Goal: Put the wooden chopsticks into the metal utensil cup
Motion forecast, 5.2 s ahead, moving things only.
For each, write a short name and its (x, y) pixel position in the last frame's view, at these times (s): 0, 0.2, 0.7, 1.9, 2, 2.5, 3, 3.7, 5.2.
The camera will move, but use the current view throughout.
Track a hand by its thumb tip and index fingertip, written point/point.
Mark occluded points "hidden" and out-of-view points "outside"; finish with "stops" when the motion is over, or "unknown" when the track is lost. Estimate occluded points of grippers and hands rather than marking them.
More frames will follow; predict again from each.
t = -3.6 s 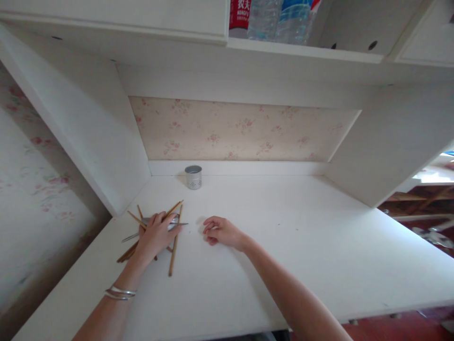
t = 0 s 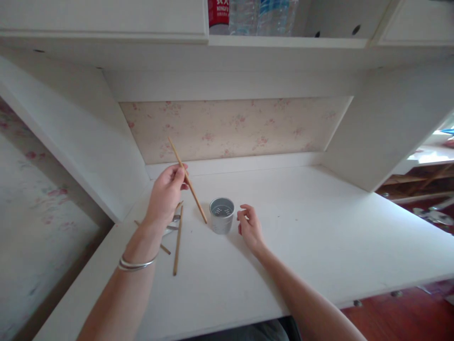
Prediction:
light wooden chopstick: (188, 180) (208, 173) (221, 193) stops
light wooden chopstick: (157, 242) (157, 242) (157, 242) (157, 242) (157, 242) (132, 230) (199, 176) (223, 193) (221, 194)
left hand: (186, 170)/(188, 169) (205, 163)/(207, 163) (221, 189)/(222, 191) (228, 220)/(220, 202) stops
right hand: (240, 211)/(240, 208) (240, 211)/(240, 208) (238, 213)/(239, 208) (141, 239)/(140, 228) (135, 245)/(136, 231) (138, 236)/(139, 230) (206, 180)/(202, 177) (226, 196)/(225, 199) (224, 198)/(222, 199)

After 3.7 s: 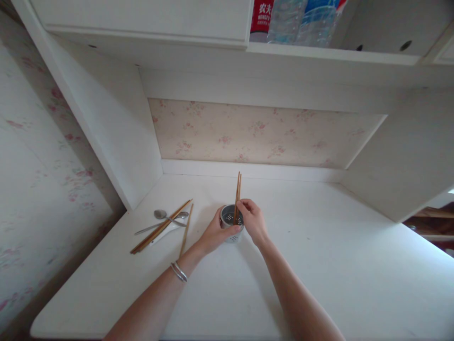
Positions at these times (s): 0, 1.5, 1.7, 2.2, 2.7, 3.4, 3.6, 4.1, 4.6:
light wooden chopstick: (186, 235) (186, 235) (186, 235) (186, 235) (186, 235) (188, 237) (196, 231) (224, 177) (235, 199)
left hand: (240, 228)/(233, 208) (240, 228)/(233, 208) (238, 228)/(236, 209) (238, 227)/(240, 212) (191, 215)/(189, 220) (191, 225)/(187, 228) (198, 218)/(194, 225) (221, 174)/(223, 178) (233, 200)/(234, 204)
right hand: (239, 202)/(237, 205) (236, 204)/(234, 204) (236, 205)/(234, 201) (235, 235)/(240, 204) (231, 233)/(237, 210) (231, 235)/(237, 211) stops

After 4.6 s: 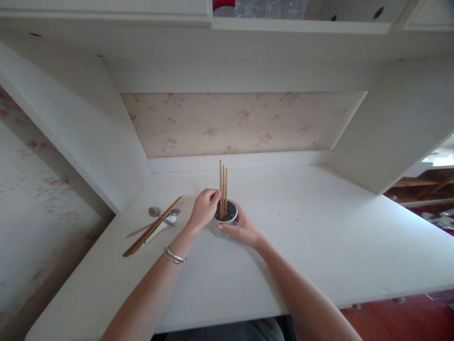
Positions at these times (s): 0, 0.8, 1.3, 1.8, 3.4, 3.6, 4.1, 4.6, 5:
light wooden chopstick: (156, 225) (156, 225) (156, 225) (156, 225) (186, 172) (193, 161) (240, 180) (230, 191) (232, 192)
left hand: (220, 192)/(222, 196) (226, 214)/(219, 194) (233, 221)/(220, 197) (235, 224)/(227, 204) (237, 225)/(233, 209) (237, 227)/(230, 205) stops
right hand: (219, 228)/(224, 202) (221, 228)/(223, 202) (238, 215)/(244, 189) (169, 217)/(168, 221) (188, 159)/(191, 161) (197, 144)/(197, 148) (243, 166)/(240, 168) (230, 185)/(229, 187) (234, 196)/(231, 192)

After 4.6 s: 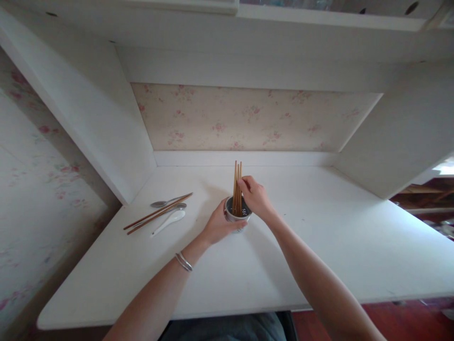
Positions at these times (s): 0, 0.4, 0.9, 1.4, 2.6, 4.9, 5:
dark wooden chopstick: (156, 212) (156, 212) (156, 212) (159, 210) (213, 170) (232, 187) (232, 187)
left hand: (248, 223)/(238, 200) (247, 224)/(239, 199) (222, 214)/(221, 200) (157, 212)/(157, 216) (213, 182)/(213, 172) (245, 221)/(232, 195) (245, 221)/(232, 195)
right hand: (240, 181)/(238, 183) (244, 193)/(240, 189) (236, 221)/(238, 199) (236, 221)/(239, 199) (235, 223)/(238, 199) (182, 209)/(184, 208) (181, 209)/(181, 209)

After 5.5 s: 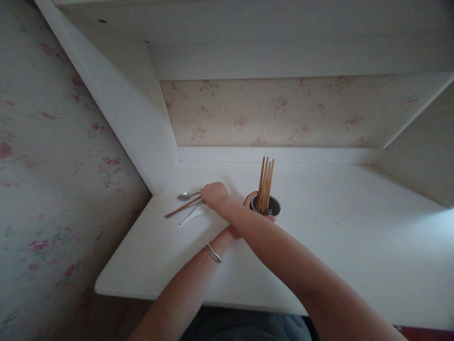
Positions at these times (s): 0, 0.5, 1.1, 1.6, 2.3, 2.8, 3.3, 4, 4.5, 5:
dark wooden chopstick: (195, 201) (223, 158) (308, 163) (282, 185) (272, 186) stops
long round-bowled metal spoon: (188, 207) (188, 207) (188, 207) (188, 207) (188, 207) (188, 207) (192, 205) (204, 177) (255, 186) (253, 196)
left hand: (273, 220)/(259, 192) (272, 214)/(267, 199) (275, 220)/(263, 193) (275, 220)/(263, 193) (275, 220)/(264, 193) (269, 217)/(265, 197) (196, 203)/(194, 206) (205, 182)/(206, 180) (262, 185)/(259, 189) (258, 201)/(258, 198)
right hand: (205, 195)/(204, 196) (217, 156)/(214, 150) (302, 154)/(313, 151) (277, 180)/(277, 182) (274, 193)/(270, 192) (267, 213)/(268, 194) (265, 215)/(267, 194) stops

